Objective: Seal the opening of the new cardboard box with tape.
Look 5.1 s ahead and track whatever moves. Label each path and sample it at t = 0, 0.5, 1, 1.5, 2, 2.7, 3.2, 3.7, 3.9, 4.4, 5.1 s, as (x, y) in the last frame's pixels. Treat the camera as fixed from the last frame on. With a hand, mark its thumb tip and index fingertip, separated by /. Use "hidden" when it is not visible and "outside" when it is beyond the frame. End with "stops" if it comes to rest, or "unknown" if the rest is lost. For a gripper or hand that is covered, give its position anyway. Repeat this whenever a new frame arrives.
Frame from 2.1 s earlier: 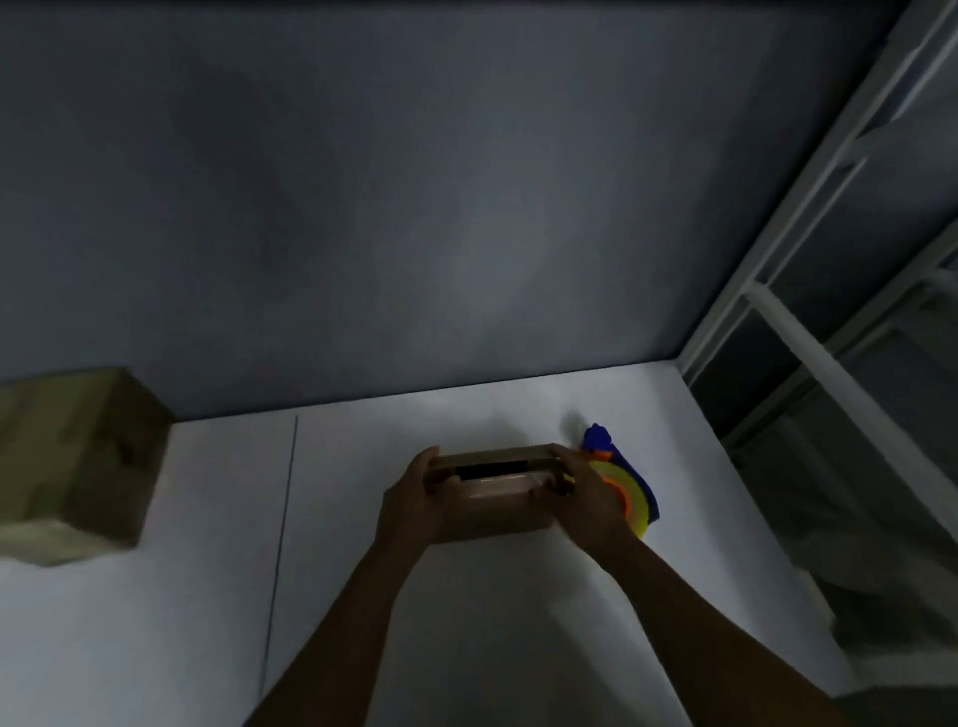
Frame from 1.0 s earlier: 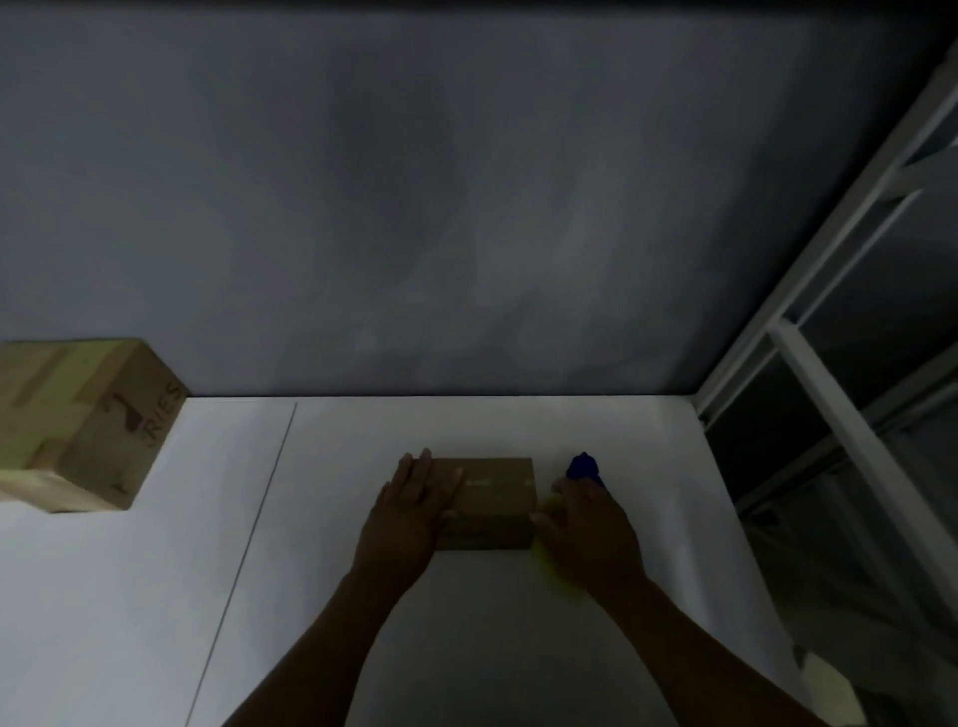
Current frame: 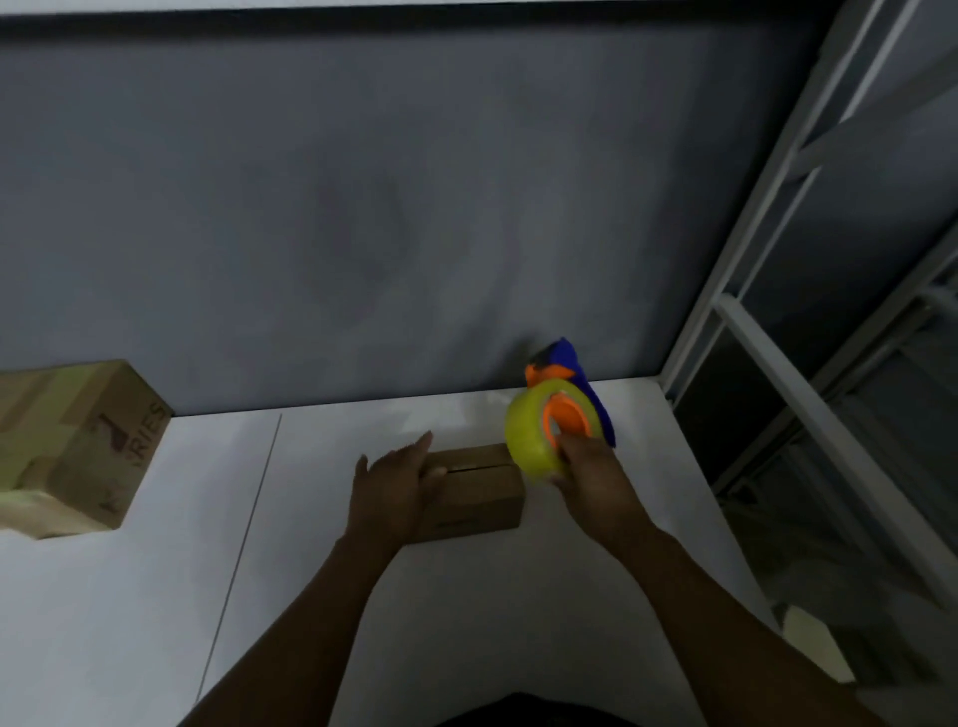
blue and orange tape dispenser with yellowish tape roll: (558, 415) (474, 394) (483, 391) (478, 409) (471, 423) (515, 432) (513, 441) (499, 445) (494, 446) stops
left hand: (443, 462)/(424, 431) (456, 393)/(451, 376) (399, 370)/(427, 366) (398, 398)/(401, 400) (382, 409)/(388, 430) (351, 444)/(357, 458) (366, 466)/(370, 479) (365, 470)/(365, 482) (364, 475)/(367, 488) (368, 477)/(376, 491) (375, 480)/(386, 473)
right hand: (552, 483)/(554, 451) (487, 468)/(492, 413) (503, 395)/(504, 383) (493, 426)/(501, 372) (493, 445)/(494, 390) (539, 445)/(527, 379) (545, 461)/(523, 399) (531, 467)/(502, 404) (527, 467)/(496, 409) (528, 466)/(495, 408) (516, 470)/(493, 412)

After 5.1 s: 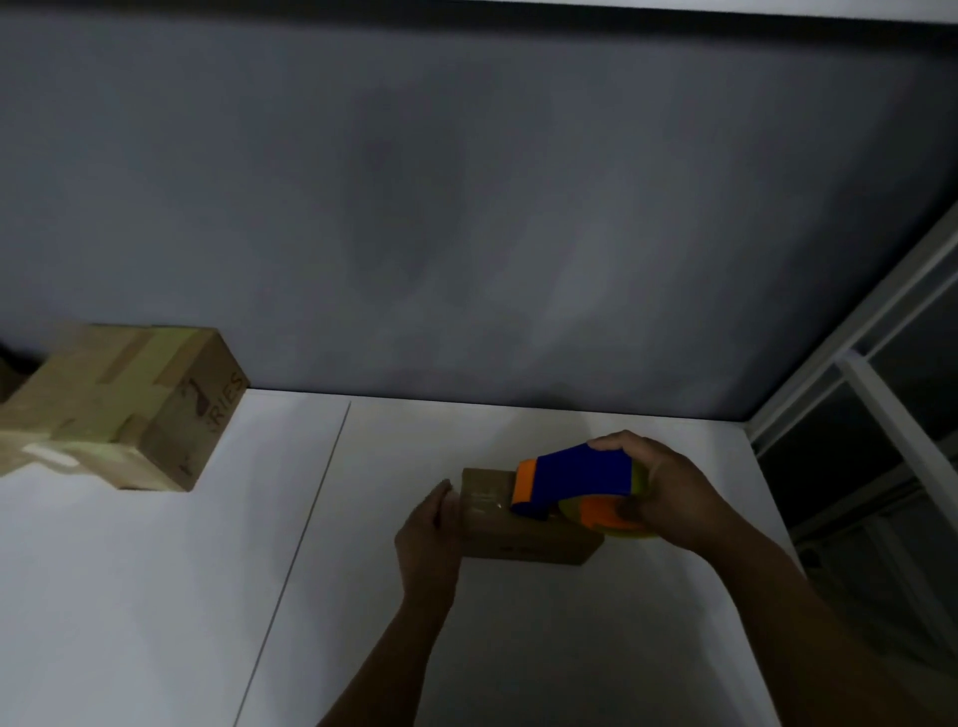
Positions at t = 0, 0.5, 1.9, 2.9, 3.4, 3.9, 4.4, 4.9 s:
small brown cardboard box: (525, 520) (531, 520) (491, 534) (477, 518) stops
blue and orange tape dispenser with yellowish tape roll: (587, 486) (591, 492) (582, 509) (598, 522) (625, 533) (681, 557) (660, 563) (639, 567)
left hand: (453, 494)/(463, 488) (519, 497)/(484, 443) (472, 548)/(476, 480) (512, 553)/(508, 496) (514, 512)/(514, 475) (515, 516)/(509, 478) (555, 518)/(531, 466) (549, 520)/(527, 490)
right hand: (606, 511)/(591, 446) (600, 519)/(586, 441) (583, 523)/(558, 457) (595, 539)/(573, 476) (632, 559)/(612, 488) (694, 591)/(674, 515) (658, 598)/(643, 536) (650, 640)/(628, 560)

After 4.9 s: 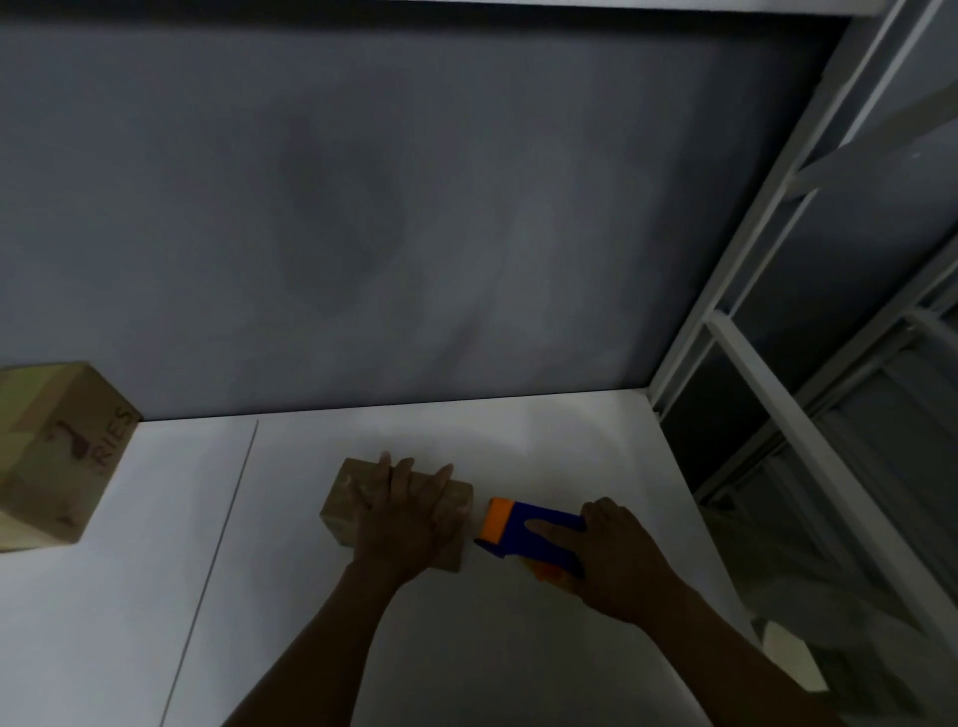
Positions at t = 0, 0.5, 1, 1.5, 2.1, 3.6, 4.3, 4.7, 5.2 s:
small brown cardboard box: (398, 514) (397, 510) (399, 506) (399, 508) (399, 505) (358, 541) (359, 547) stops
blue and orange tape dispenser with yellowish tape roll: (543, 538) (542, 547) (566, 543) (524, 536) (558, 484) (560, 521) stops
left hand: (459, 508)/(440, 483) (457, 519)/(434, 492) (463, 514)/(437, 484) (469, 522)/(444, 475) (468, 528)/(444, 460) (417, 562)/(389, 492) (413, 576)/(390, 499) (425, 579)/(403, 499) (422, 577)/(395, 504)
right hand: (558, 604)/(535, 533) (556, 579)/(535, 516) (588, 633)/(561, 545) (523, 551)/(504, 498) (556, 494)/(587, 445) (441, 504)/(425, 504) (441, 519)/(439, 516) (452, 526)/(451, 515) (438, 523)/(442, 497)

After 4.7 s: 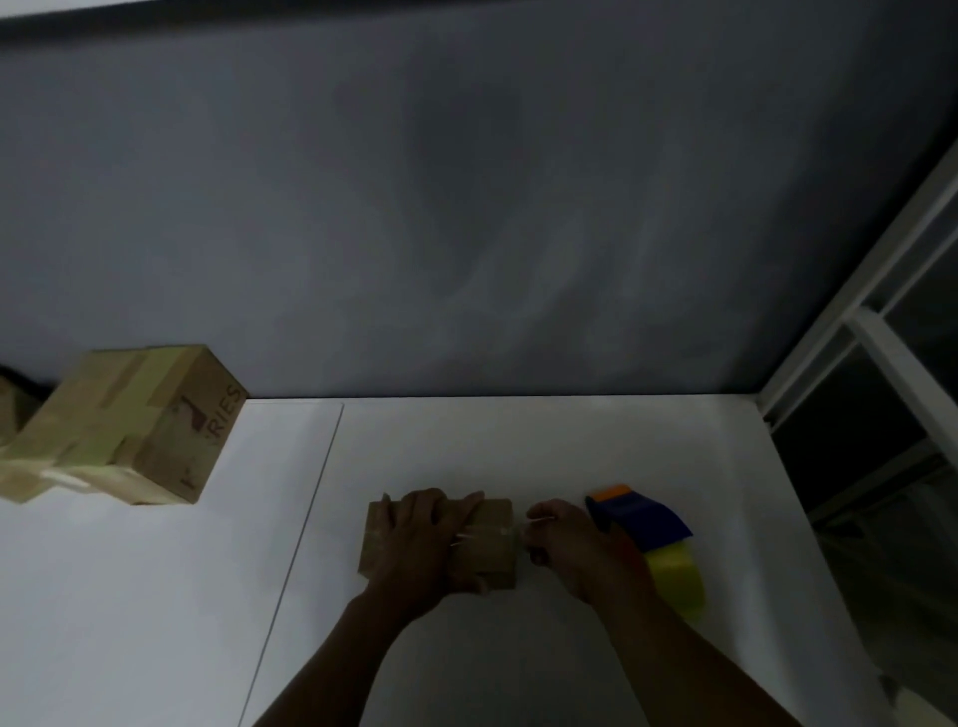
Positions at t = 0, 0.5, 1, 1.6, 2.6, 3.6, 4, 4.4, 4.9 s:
small brown cardboard box: (437, 546) (436, 545) (435, 545) (427, 539) (502, 451) stops
blue and orange tape dispenser with yellowish tape roll: (648, 546) (648, 546) (648, 546) (648, 546) (648, 546) (618, 484) (573, 472) (561, 471) (539, 473)
left hand: (494, 585)/(475, 498) (491, 583)/(467, 502) (483, 564)/(465, 480) (416, 514)/(404, 511) (484, 486)/(488, 465) (509, 405)/(527, 440) (501, 449)/(506, 459) (471, 428)/(475, 430) (460, 433)/(463, 447)
right hand: (524, 531)/(523, 519) (509, 529)/(514, 500) (516, 548)/(507, 544) (492, 525)/(501, 506) (551, 499)/(555, 475) (620, 529)/(640, 425) (588, 515)/(599, 432) (570, 512)/(581, 436) (546, 520)/(548, 446)

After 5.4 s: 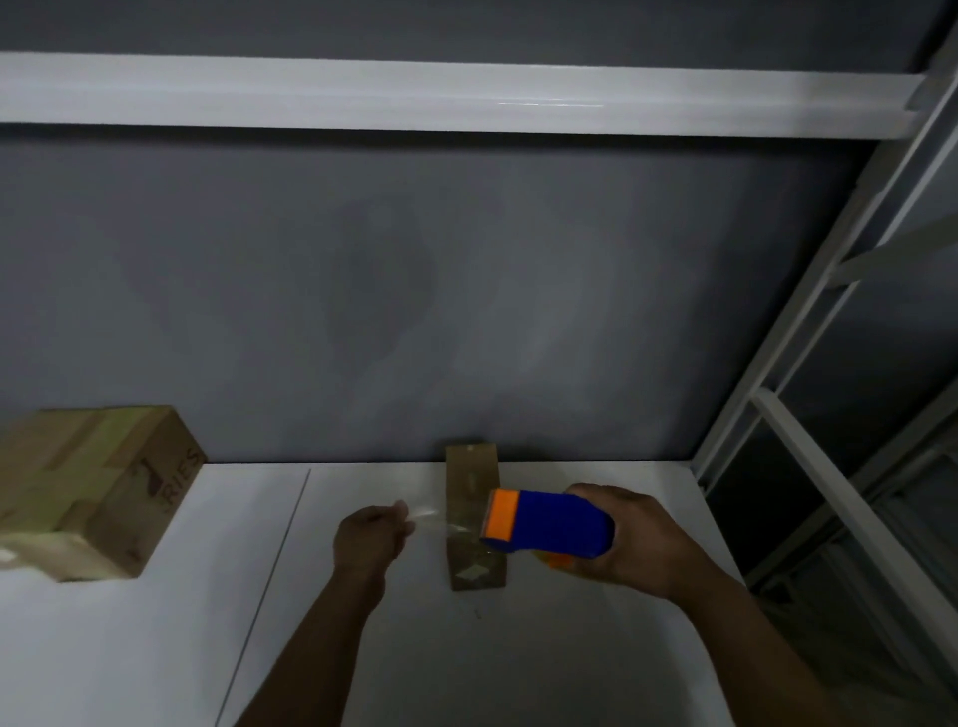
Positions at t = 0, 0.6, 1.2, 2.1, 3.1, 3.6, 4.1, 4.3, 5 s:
blue and orange tape dispenser with yellowish tape roll: (551, 526) (565, 536) (560, 544) (547, 557) (561, 561) (578, 564) (583, 563) (565, 563) (543, 558)
left hand: (403, 504)/(412, 522) (432, 535)/(435, 561) (434, 549)/(435, 571) (444, 540)/(437, 520) (486, 535)/(479, 494) (481, 535)/(479, 496) (491, 537)/(483, 495) stops
right hand: (553, 568)/(554, 511) (577, 561)/(552, 497) (566, 574)/(552, 504) (555, 582)/(545, 508) (571, 598)/(566, 517) (589, 600)/(582, 516) (593, 594)/(583, 523) (582, 629)/(560, 559) (545, 574)/(537, 527)

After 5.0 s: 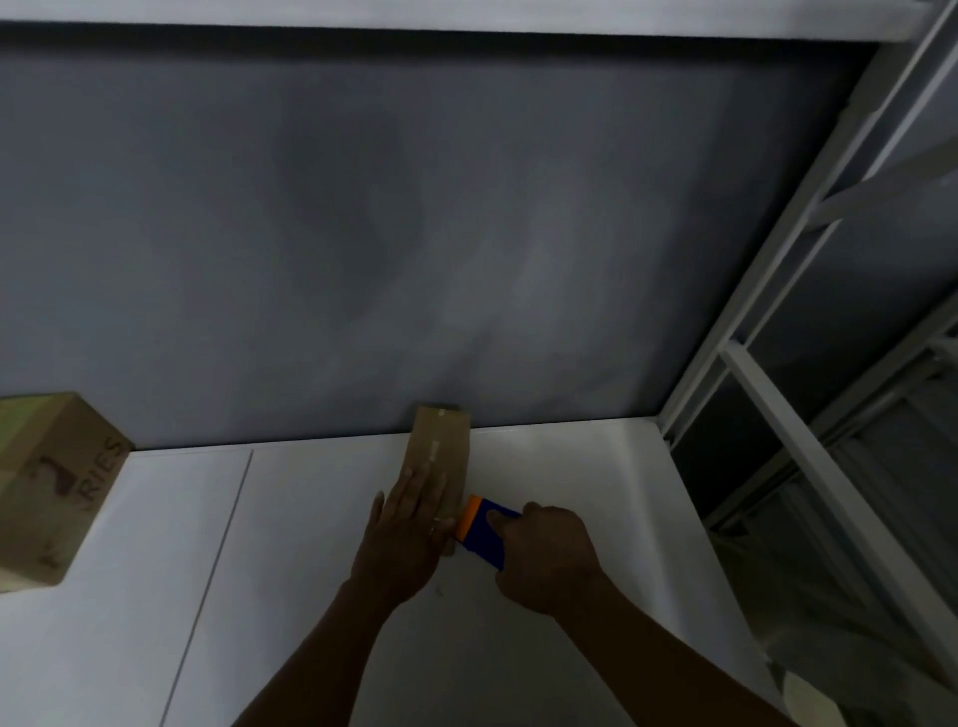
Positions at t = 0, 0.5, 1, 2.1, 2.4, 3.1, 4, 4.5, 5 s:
small brown cardboard box: (434, 477) (427, 477) (431, 475) (434, 474) (435, 475) (433, 475) (412, 495) (404, 506) (404, 507)
blue and orange tape dispenser with yellowish tape roll: (501, 537) (506, 534) (519, 549) (515, 552) (533, 573) (479, 548) (532, 545) (528, 549) (541, 548)
left hand: (449, 517)/(439, 471) (447, 515)/(435, 472) (443, 518)/(428, 480) (442, 523)/(436, 472) (442, 520)/(437, 467) (444, 521)/(435, 470) (427, 514)/(418, 492) (410, 528)/(403, 493) (414, 532)/(413, 484)
right hand: (504, 554)/(496, 503) (510, 548)/(500, 500) (516, 577)/(506, 510) (516, 596)/(501, 529) (547, 629)/(527, 559) (478, 567)/(484, 532) (511, 536)/(538, 501) (505, 516)/(530, 499) (439, 546)/(434, 543)

